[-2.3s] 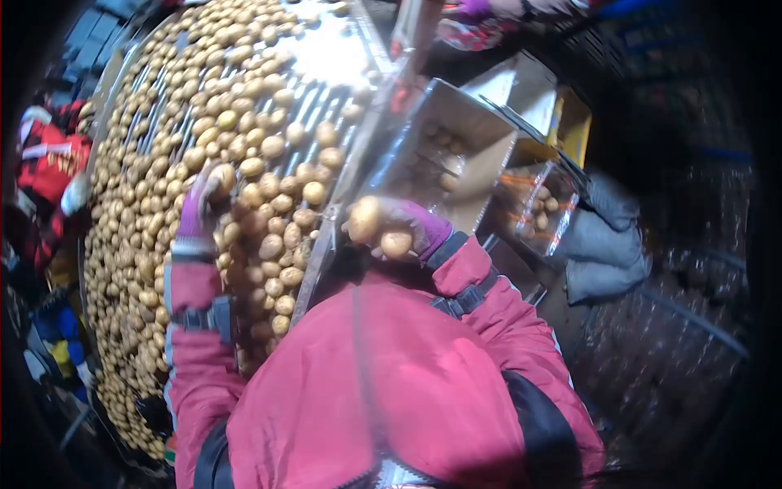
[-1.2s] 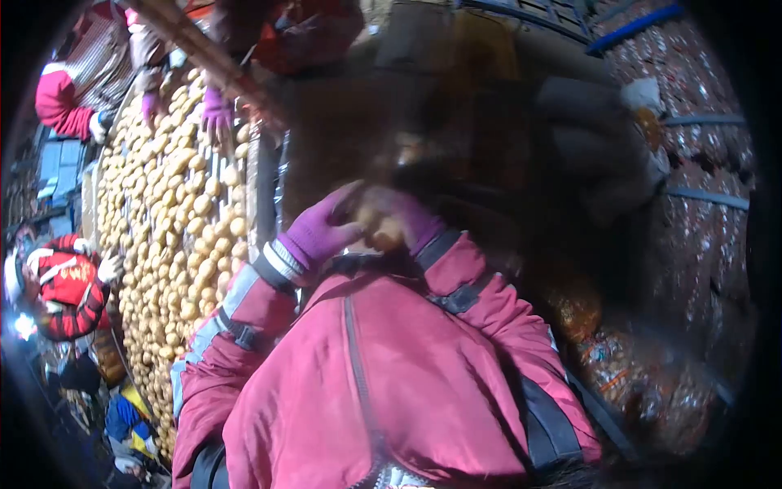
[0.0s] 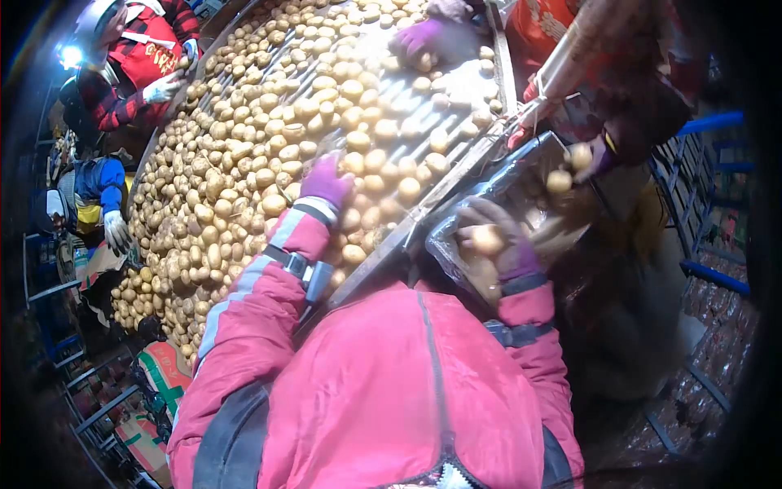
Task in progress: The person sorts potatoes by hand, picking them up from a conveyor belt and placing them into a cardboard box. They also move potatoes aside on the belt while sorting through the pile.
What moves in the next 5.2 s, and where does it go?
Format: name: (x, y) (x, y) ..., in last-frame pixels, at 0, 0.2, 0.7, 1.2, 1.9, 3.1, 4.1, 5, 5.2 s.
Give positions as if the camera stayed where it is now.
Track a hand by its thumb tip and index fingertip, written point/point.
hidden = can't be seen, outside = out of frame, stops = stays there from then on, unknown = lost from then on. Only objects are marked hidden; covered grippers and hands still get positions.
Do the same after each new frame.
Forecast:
round yellow potato: (486, 240) (414, 223) (399, 213) (434, 257) (556, 376) (542, 321) (394, 226) (352, 259) (425, 279)
yellow potato: hidden (401, 185) (393, 179) (420, 234) (565, 360) hidden hidden hidden hidden
yellow potato: hidden hidden hidden hidden hidden hidden hidden (332, 238) (412, 249)
left hand: (350, 175)/(340, 155) (356, 165)/(357, 152) (355, 140)/(356, 126) (343, 209)/(333, 179) (376, 231)/(372, 200) (384, 245)/(385, 215) (309, 223)/(306, 202) (339, 245)/(335, 211) (366, 252)/(366, 219)
right hand: (496, 216)/(477, 200) (411, 202)/(397, 189) (397, 177)/(382, 185) (429, 213)/(405, 224) (582, 353)/(561, 347) (557, 311)/(543, 298) (395, 215)/(390, 202) (337, 218)/(327, 227) (427, 233)/(402, 241)

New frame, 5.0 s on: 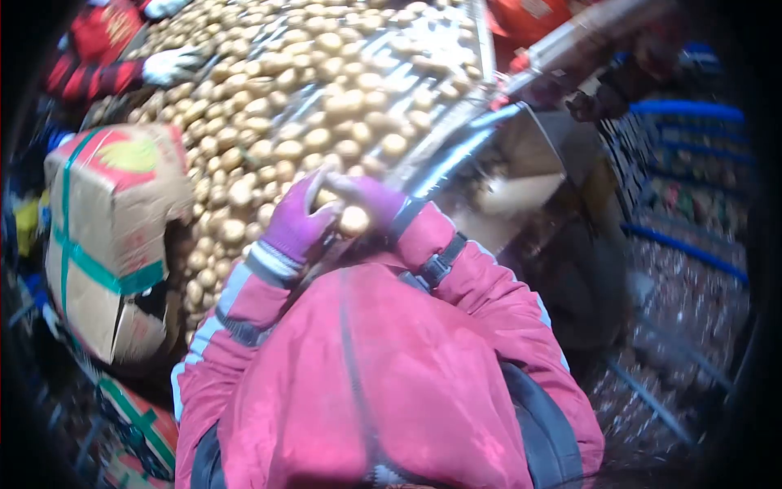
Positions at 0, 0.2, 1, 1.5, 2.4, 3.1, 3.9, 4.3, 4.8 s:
round yellow potato: (353, 221) (429, 237) hidden hidden hidden hidden hidden hidden hidden
yellow potato: (325, 199) (414, 206) hidden hidden hidden hidden hidden hidden hidden
yellow potato: hidden hidden hidden hidden (396, 179) (426, 205) (443, 214) (450, 226) (462, 215)
left hand: (334, 207)/(326, 168) (365, 213)/(362, 177) (267, 204)/(252, 183) (277, 194)/(267, 171) (345, 94)/(347, 78) (387, 118)/(388, 96) (414, 93)/(414, 74) (393, 85)/(390, 74) (330, 188)/(328, 166)
right hand: (336, 174)/(317, 187) (429, 189)/(402, 199) (484, 188)/(470, 177) (317, 126)/(316, 113) (398, 151)/(378, 149) (423, 187)/(411, 170) (442, 200)/(427, 191) (454, 195)/(434, 189) (455, 186)/(438, 177)

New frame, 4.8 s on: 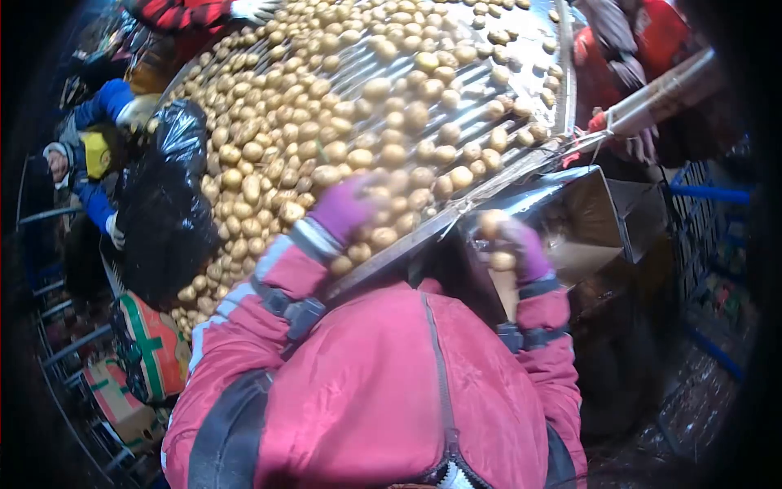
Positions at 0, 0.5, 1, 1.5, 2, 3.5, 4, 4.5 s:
yellow potato: hidden hidden hidden (427, 216) (408, 227) (554, 331) hidden hidden
left hand: (385, 201)/(389, 181) (353, 169)/(335, 139) (322, 144)/(321, 127) (368, 130)/(370, 111) (331, 171)/(329, 159) (474, 263)/(477, 253) (387, 232)/(389, 217) (310, 223)/(284, 198)
right hand: (502, 230)/(490, 218) (386, 240)/(374, 231) (425, 161)/(423, 159) (426, 195)/(420, 190) (411, 198)/(390, 207) (570, 311)/(569, 301) (627, 334)/(630, 326) (356, 282)/(342, 270)

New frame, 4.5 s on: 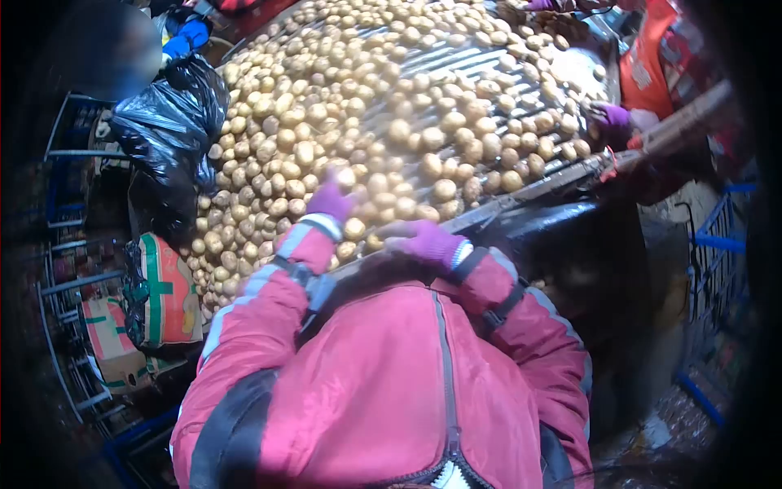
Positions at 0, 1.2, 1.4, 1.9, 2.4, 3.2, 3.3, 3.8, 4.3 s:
yellow potato: hidden (390, 211) (378, 191) (396, 198) (392, 194) (409, 213) (413, 214) (414, 218) (500, 272)
yellow potato: hidden hidden hidden hidden hidden hidden hidden (334, 124) (496, 238)
left hand: (357, 193)/(335, 165) (309, 145)/(297, 128) (347, 156)/(340, 138) (296, 112)/(292, 103) (337, 155)/(339, 133) (266, 123)/(262, 111) (269, 116)/(264, 103) (328, 130)/(341, 110) (462, 226)/(478, 220)
right hand: (398, 248)/(385, 236) (380, 177)/(375, 178) (380, 159)/(372, 167) (388, 190)/(382, 184) (382, 176)/(376, 174) (402, 197)/(393, 182) (407, 201)/(398, 183) (410, 187)/(399, 185) (505, 241)/(490, 231)

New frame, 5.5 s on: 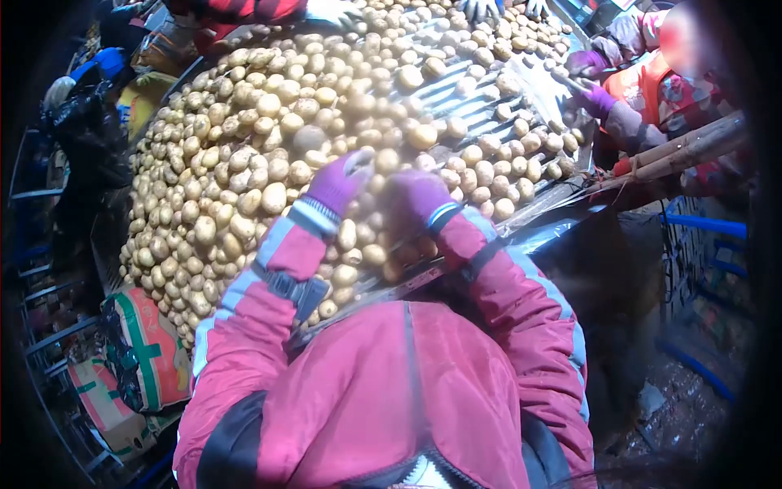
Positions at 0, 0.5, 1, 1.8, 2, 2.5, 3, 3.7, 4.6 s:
yellow potato: hidden (434, 144) (490, 280) hidden hidden hidden hidden hidden hidden
yellow potato: hidden hidden hidden hidden hidden (395, 263) (392, 254) (472, 312) hidden
left hand: (371, 174)/(373, 158) (439, 154)/(437, 133) (415, 220)/(416, 194) (416, 224)/(413, 196) (412, 236)/(409, 203) (316, 213)/(301, 193) (296, 212)/(287, 182) (396, 210)/(392, 182) (469, 239)/(471, 215)
right hand: (397, 198)/(397, 191) (444, 204)/(444, 188) (496, 265)/(489, 257) (596, 333)/(598, 323) (520, 277)/(513, 262) (391, 253)/(380, 249) (380, 233)/(368, 227) (475, 282)/(459, 274) (603, 308)/(603, 295)

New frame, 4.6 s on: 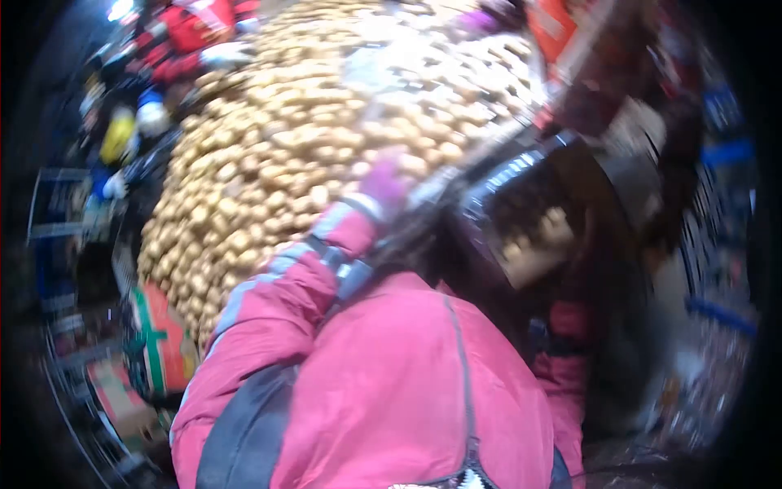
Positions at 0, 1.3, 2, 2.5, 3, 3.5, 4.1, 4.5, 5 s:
large grey-brown potato: (274, 132) (274, 132) (272, 147) (330, 190) (564, 342) hidden hidden hidden hidden
blemished yellow potato: hidden hidden (231, 223) (273, 203) (413, 221) (479, 251) (491, 256) hidden hidden
left hand: (409, 180)/(407, 158) (248, 187)/(239, 173) (235, 225)/(235, 210) (278, 210)/(284, 191) (414, 234)/(425, 211) (480, 269)/(490, 244) (287, 194)/(277, 175) (320, 161)/(308, 137) (348, 170)/(341, 146)
right hand: (582, 228)/(581, 217) (287, 174)/(288, 170) (256, 155)/(261, 150) (318, 165)/(308, 173) (583, 338)/(572, 320) (523, 278)/(509, 266) (489, 244)/(479, 238) (570, 315)/(570, 308) (386, 173)/(379, 170)

